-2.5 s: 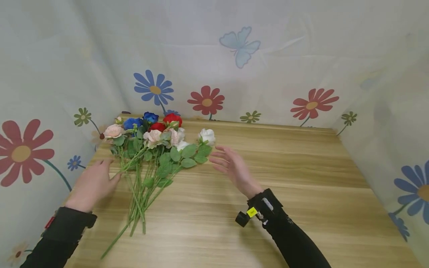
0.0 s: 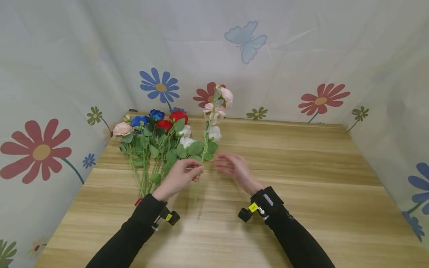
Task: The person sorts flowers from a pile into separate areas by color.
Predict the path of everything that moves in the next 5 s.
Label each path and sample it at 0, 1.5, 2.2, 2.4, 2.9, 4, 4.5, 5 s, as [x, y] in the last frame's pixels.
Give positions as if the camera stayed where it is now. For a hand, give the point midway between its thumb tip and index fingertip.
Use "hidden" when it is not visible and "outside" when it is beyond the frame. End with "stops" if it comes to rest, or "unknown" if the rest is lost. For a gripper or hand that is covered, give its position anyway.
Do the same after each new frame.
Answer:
pink flower stem: [206, 138] [227, 134] [249, 141] [261, 143] [297, 148] [332, 157] stops
left hand: [207, 167] [235, 162] [233, 164] [231, 164] [227, 165] stops
right hand: [224, 154] [232, 185] [260, 192] [272, 194] [304, 195] [341, 187] [339, 181] [344, 186]

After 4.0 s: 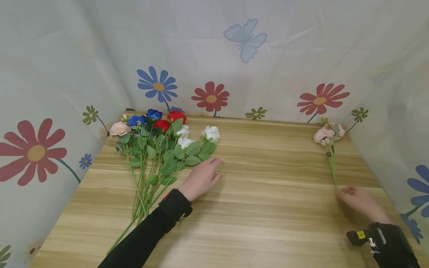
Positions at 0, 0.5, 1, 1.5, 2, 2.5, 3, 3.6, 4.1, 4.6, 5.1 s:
white rose: [188, 157] [188, 157] [188, 157] [188, 157] [188, 157] [188, 157] [188, 157] [188, 157] [188, 157] [195, 159] [197, 159]
left hand: [227, 168] [226, 168] [225, 168] [220, 164] [210, 164] [189, 167] [172, 173] [165, 189] [163, 193] [174, 190] [184, 195]
right hand: [340, 189] [338, 183] [343, 187] [321, 170] [273, 156] [241, 154] [227, 154] [220, 159] [217, 163] [219, 163] [225, 164]

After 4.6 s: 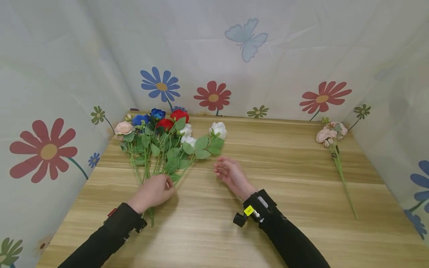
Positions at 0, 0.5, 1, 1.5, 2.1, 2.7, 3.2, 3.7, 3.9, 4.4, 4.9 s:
white rose: [197, 156] [199, 155] [207, 149] [222, 137] [239, 122] [243, 131] [241, 132] [248, 136] [253, 138] [279, 141] [295, 151]
left hand: [178, 187] [187, 192] [196, 188] [214, 182] [235, 173] [240, 181] [241, 186] [234, 168] [233, 162] stops
right hand: [222, 161] [227, 161] [232, 162] [241, 156] [243, 145] [242, 148] [241, 152] [248, 155] [254, 156] [278, 157] [296, 164]

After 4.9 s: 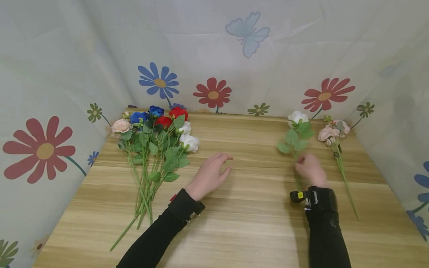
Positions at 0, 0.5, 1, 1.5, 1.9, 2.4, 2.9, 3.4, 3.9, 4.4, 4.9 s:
left hand: [236, 162] [237, 164] [235, 164] [236, 165] [234, 164] [226, 165] [206, 168] [178, 175] [165, 183] stops
right hand: [297, 163] [299, 166] [300, 168] [300, 166] [284, 152] [263, 150] [242, 151] [221, 157] [215, 162] stops

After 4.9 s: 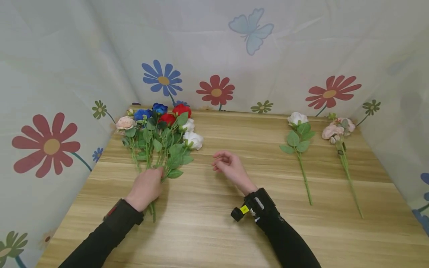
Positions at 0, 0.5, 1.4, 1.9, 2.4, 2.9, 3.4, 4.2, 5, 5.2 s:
white rose: [176, 158] [182, 160] [179, 162] [179, 162] [182, 164] [186, 159] [190, 158] [195, 158] [210, 154] [212, 154]
white rose: [175, 144] [178, 144] [176, 145] [176, 145] [176, 145] [185, 146] [188, 145] [190, 146] [184, 150] [184, 150]
left hand: [166, 179] [175, 175] [169, 176] [171, 178] [168, 184] [176, 176] [183, 172] [178, 175] [167, 177] [168, 177]
right hand: [218, 160] [219, 159] [219, 159] [220, 159] [220, 159] [212, 165] [191, 168] [194, 161] [212, 151] [214, 152]

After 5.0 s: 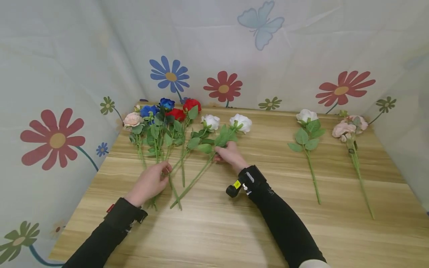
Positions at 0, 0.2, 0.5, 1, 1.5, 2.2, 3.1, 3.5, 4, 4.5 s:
white rose: [217, 152] [218, 152] [220, 153] [219, 154] [221, 152] [225, 151] [243, 147] [265, 142] [296, 138] [306, 144]
left hand: [174, 174] [175, 174] [185, 174] [196, 184] [203, 185] [220, 179] [218, 172] [218, 166] [223, 166] [224, 167]
right hand: [218, 149] [221, 149] [227, 150] [227, 155] [227, 159] [226, 160] [242, 160] [266, 155] [301, 150] [316, 156]

